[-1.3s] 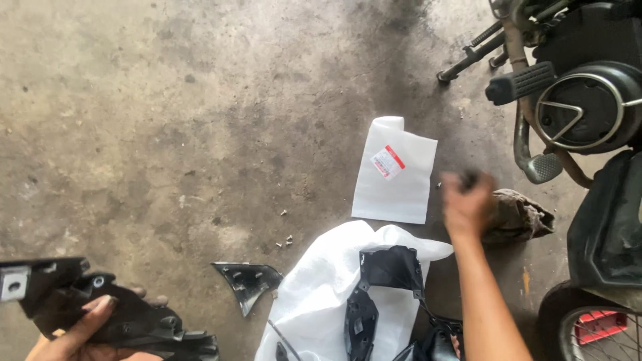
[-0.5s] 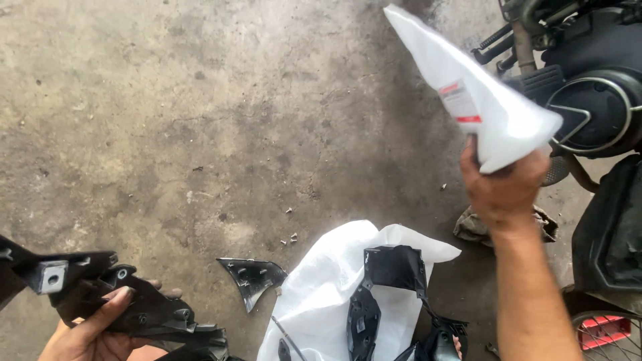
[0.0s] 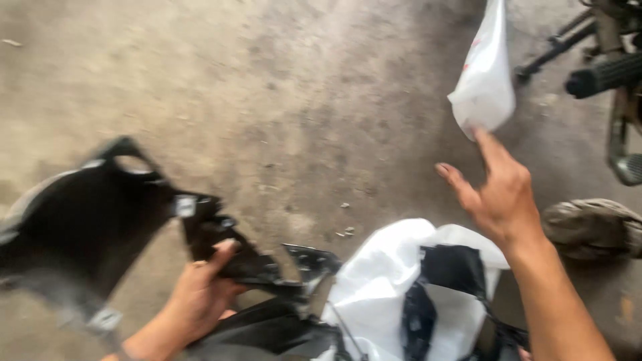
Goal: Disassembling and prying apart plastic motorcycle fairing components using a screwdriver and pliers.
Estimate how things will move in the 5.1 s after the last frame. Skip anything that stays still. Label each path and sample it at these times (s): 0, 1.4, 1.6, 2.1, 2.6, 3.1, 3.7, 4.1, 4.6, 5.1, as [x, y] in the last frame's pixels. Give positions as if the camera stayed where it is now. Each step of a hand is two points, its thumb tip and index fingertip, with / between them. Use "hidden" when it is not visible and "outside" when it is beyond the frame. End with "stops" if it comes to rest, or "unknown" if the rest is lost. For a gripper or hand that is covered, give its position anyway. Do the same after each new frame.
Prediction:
small white foam bag with red label: [485, 80] [372, 75] stops
black fairing panel with silver clips: [196, 241] [264, 200] [256, 205] stops
black and grey fairing panel: [446, 299] [446, 299] [446, 299] [446, 299] [435, 337] [505, 352] [488, 343] [541, 331] [391, 287] [374, 271]
large white foam sheet: [391, 286] [391, 286] [391, 286] [391, 286] [391, 286] [369, 316] [374, 334] [395, 351] [413, 275] [413, 275]
left hand: [224, 245]/[237, 243] [210, 261]/[190, 226] [213, 287]/[199, 237] [273, 333]/[291, 304] [380, 335]/[374, 295] [356, 300]/[353, 239] [351, 318]/[376, 313] [368, 352]/[380, 346] [348, 245]/[343, 214] [370, 240]/[365, 211]
right hand: [443, 168]/[472, 131] [264, 289]/[270, 289] [295, 343]/[303, 334] outside/[528, 346] [492, 356]/[489, 341] outside outside outside [464, 352]/[472, 337] [479, 313]/[456, 293]

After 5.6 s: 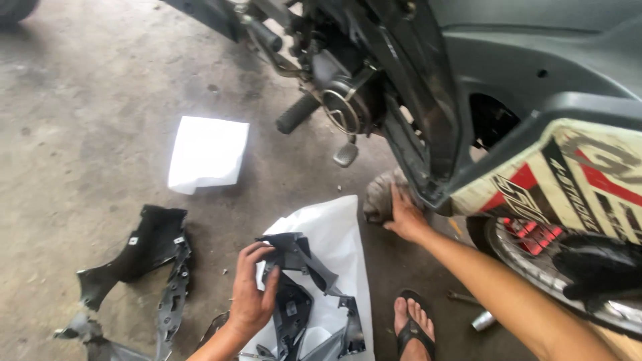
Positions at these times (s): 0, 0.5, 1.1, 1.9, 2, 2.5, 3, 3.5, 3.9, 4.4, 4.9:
black fairing panel with silver clips: [145, 276] [145, 276] [145, 276] [145, 276] [148, 301] [168, 314] outside outside outside outside outside
black and grey fairing panel: [301, 296] [318, 313] stops
dirty grey rag: [386, 197] [426, 259] [426, 274] [439, 250] stops
screwdriver: outside outside outside outside outside hidden hidden hidden [272, 349] [265, 339] [248, 347]
left hand: [273, 269]/[267, 250] [304, 301]/[306, 281] [379, 289]/[386, 259] outside/[88, 344] outside/[150, 341] outside outside outside outside outside outside
right hand: [388, 225]/[396, 186] [458, 261]/[467, 244] [430, 285]/[424, 251] [370, 322]/[355, 293] [346, 351]/[330, 325] outside/[250, 358] outside outside [255, 346]/[265, 337] [254, 349]/[260, 340] [233, 360]/[233, 344]

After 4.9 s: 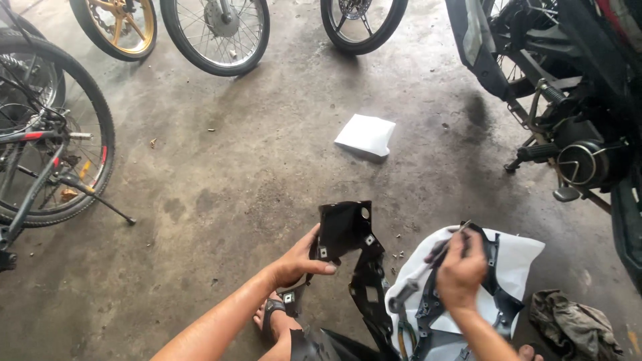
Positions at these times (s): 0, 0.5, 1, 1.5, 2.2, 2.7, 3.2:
black fairing panel with silver clips: [351, 266] [395, 284] [417, 289] [419, 295] [421, 300] stops
screwdriver: [446, 244] [406, 303] [406, 318] [406, 343] [406, 342] [404, 343] [406, 335]
left hand: [332, 272]/[336, 222] [380, 309]/[386, 255] [393, 326]/[407, 263] [404, 341]/[403, 271] [407, 345]/[404, 270] [404, 349]/[408, 278] [401, 348]/[403, 265]
right hand: [453, 234]/[448, 231] [410, 320]/[397, 289] [413, 331]/[396, 305] [412, 340]/[394, 322] [408, 344]/[394, 346] [406, 345]/[391, 331] [408, 343]/[398, 326]

